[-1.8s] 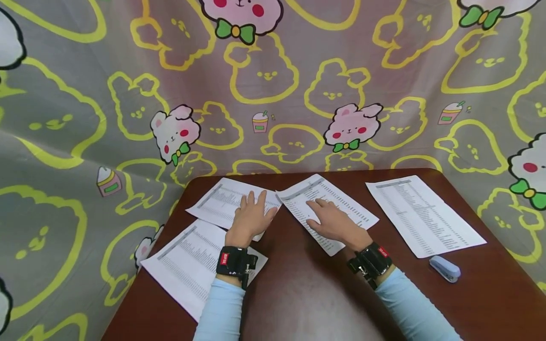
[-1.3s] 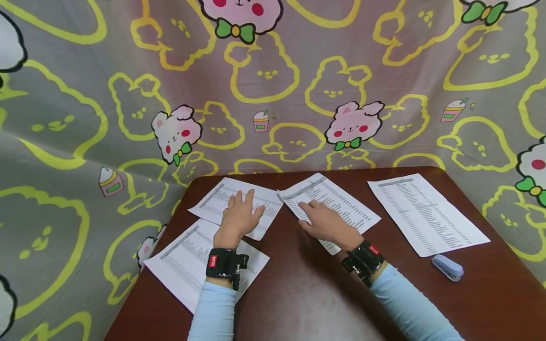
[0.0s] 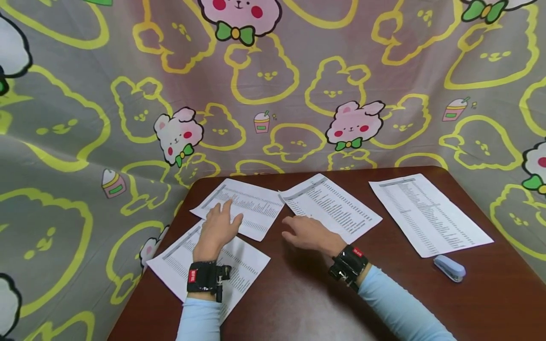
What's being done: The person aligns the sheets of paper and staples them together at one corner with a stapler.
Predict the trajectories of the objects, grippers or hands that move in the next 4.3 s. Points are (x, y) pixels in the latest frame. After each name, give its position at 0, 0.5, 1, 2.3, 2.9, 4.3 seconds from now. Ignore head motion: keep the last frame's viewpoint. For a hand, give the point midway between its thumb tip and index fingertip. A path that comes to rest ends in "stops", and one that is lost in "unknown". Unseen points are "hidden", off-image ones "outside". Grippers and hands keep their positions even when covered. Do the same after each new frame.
left hand: (225, 206) (215, 212) (200, 217) (155, 233) (149, 242) (152, 265)
right hand: (270, 226) (264, 227) (263, 224) (256, 243) (254, 245) (253, 250)

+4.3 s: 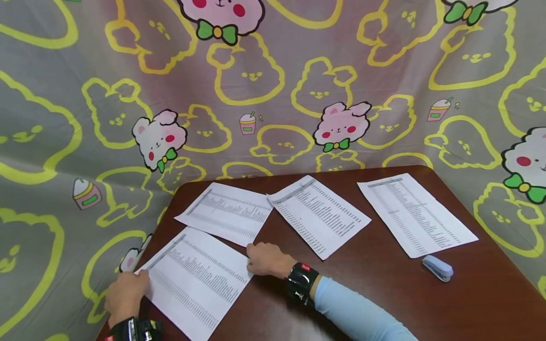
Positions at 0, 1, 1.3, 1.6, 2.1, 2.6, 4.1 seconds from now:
printed white paper sheet: (196, 278) (194, 277) (194, 278) (194, 278) (193, 276) (191, 271) (212, 247)
left hand: (133, 277) (132, 287) (133, 286) (132, 287) (128, 286) (128, 277) (148, 235)
right hand: (241, 257) (240, 259) (241, 260) (242, 260) (241, 263) (241, 260) (261, 252)

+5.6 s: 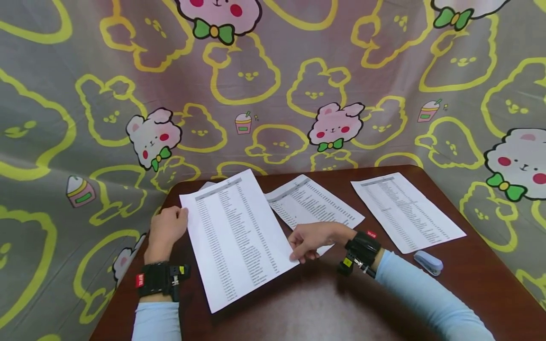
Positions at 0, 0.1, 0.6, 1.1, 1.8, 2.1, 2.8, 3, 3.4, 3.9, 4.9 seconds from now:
printed white paper sheet: (236, 237) (237, 237) (247, 237) (261, 235) (268, 234) (273, 231) (290, 229) (294, 231) (302, 234) (306, 237) (313, 246)
left hand: (176, 214) (177, 214) (188, 210) (202, 206) (209, 204) (213, 203) (231, 198) (237, 198) (245, 200) (251, 203) (259, 211)
right hand: (283, 255) (284, 256) (293, 260) (303, 260) (310, 261) (314, 261) (330, 261) (333, 262) (339, 267) (343, 271) (350, 278)

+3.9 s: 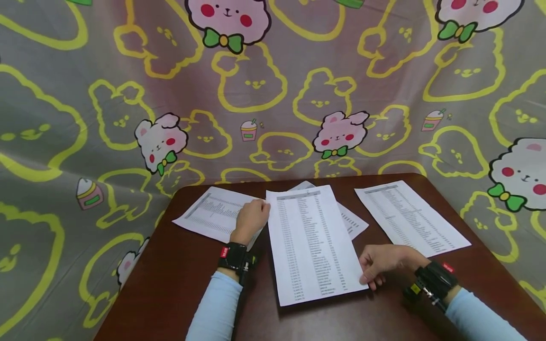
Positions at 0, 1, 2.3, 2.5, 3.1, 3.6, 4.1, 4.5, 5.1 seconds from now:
printed white paper sheet: (311, 243) (318, 252) (318, 258) stops
left hand: (256, 208) (264, 217) (267, 222) (268, 222) (256, 225) (250, 222) (241, 221) (232, 220) (219, 219)
right hand: (348, 278) (355, 286) (356, 287) (357, 287) (343, 269) (327, 249) (311, 234) (300, 228) (284, 225)

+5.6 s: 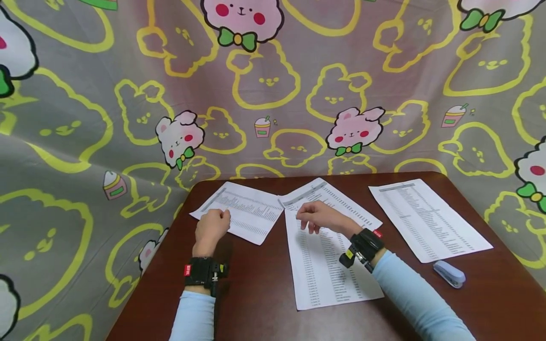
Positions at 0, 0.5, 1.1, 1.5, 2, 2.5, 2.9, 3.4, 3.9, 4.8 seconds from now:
left hand: (217, 217) (207, 218) (203, 225) (208, 228) (211, 232) (214, 234) (214, 234) (215, 233) (219, 232) (206, 238)
right hand: (285, 216) (282, 211) (276, 206) (274, 204) (270, 205) (268, 201) (266, 202) (260, 209) (262, 211) (267, 213)

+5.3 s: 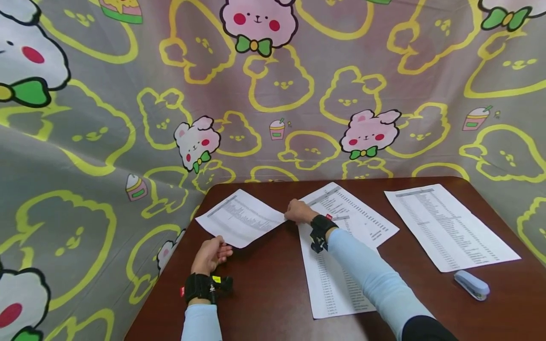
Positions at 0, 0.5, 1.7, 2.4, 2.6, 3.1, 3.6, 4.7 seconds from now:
printed white paper sheet: (241, 217) (243, 220) (254, 213) (261, 205) (264, 204) (274, 202) (286, 199) (301, 198)
left hand: (215, 241) (217, 242) (219, 230) (223, 219) (225, 218) (233, 216) (245, 212) (260, 210)
right hand: (276, 217) (275, 213) (281, 209) (290, 207) (293, 207) (303, 209) (315, 208) (335, 214)

